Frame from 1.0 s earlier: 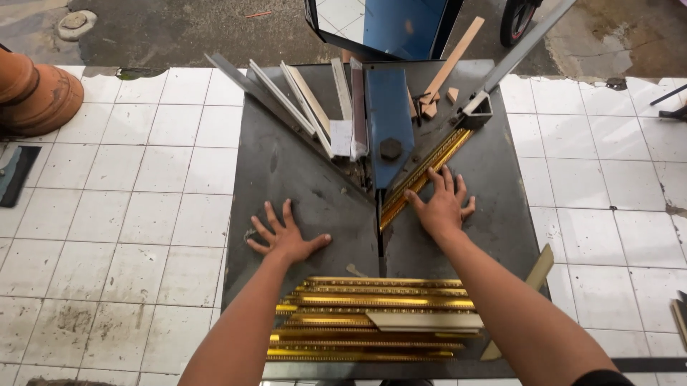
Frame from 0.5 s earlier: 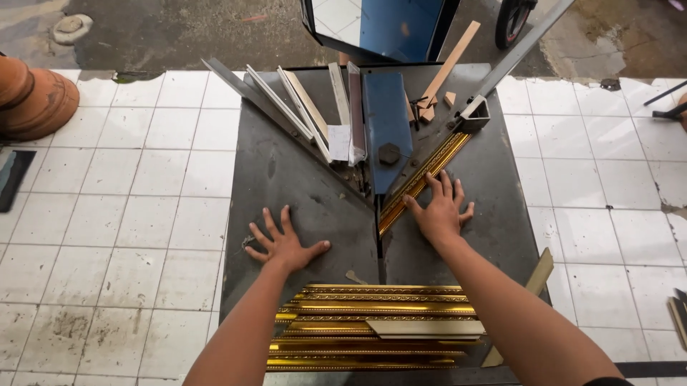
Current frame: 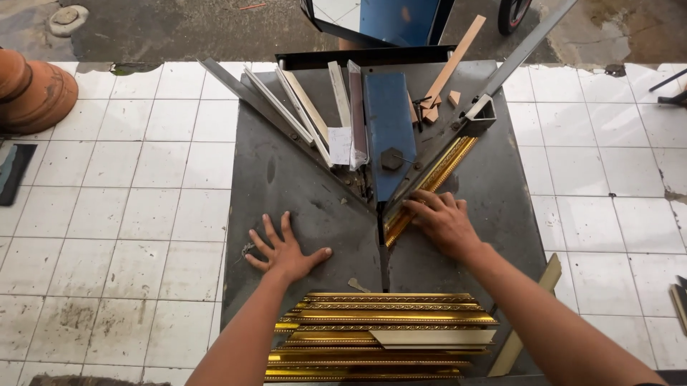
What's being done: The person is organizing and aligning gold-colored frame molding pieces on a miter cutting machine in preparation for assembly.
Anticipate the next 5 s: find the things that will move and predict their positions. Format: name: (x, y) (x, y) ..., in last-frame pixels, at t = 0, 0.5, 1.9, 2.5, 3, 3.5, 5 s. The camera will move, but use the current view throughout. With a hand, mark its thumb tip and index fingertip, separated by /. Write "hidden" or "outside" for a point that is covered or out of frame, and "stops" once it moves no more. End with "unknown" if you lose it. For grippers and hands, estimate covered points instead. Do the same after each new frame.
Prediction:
gold frame molding strip: (430, 187) (434, 197) (430, 184) (428, 186) (423, 154) (426, 185) (425, 148)
left hand: (331, 252)/(285, 215) (330, 252)/(285, 214) (331, 253)/(286, 215) (331, 253)/(285, 216) (329, 217)/(284, 182) (332, 249)/(285, 213) (330, 213)/(285, 180)
right hand: (411, 221)/(407, 204) (420, 225)/(420, 223) (415, 201)/(433, 176) (411, 206)/(430, 180) (405, 171)/(426, 148) (408, 201)/(429, 177) (406, 167)/(427, 145)

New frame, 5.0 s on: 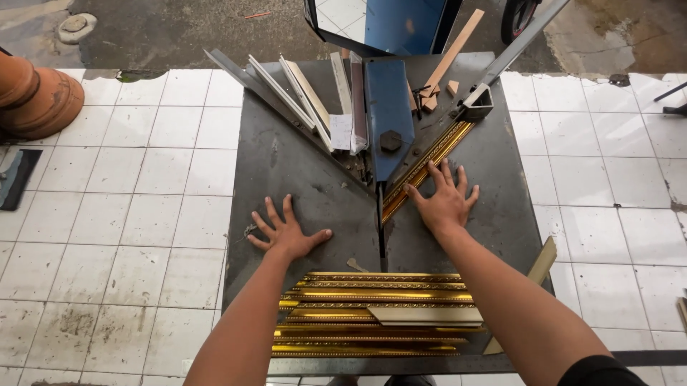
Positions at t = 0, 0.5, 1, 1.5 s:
gold frame molding strip: (427, 168) (430, 203) stops
left hand: (331, 233)/(286, 198) (332, 268)/(286, 229) stops
right hand: (408, 187)/(429, 165) (414, 219)/(433, 194) stops

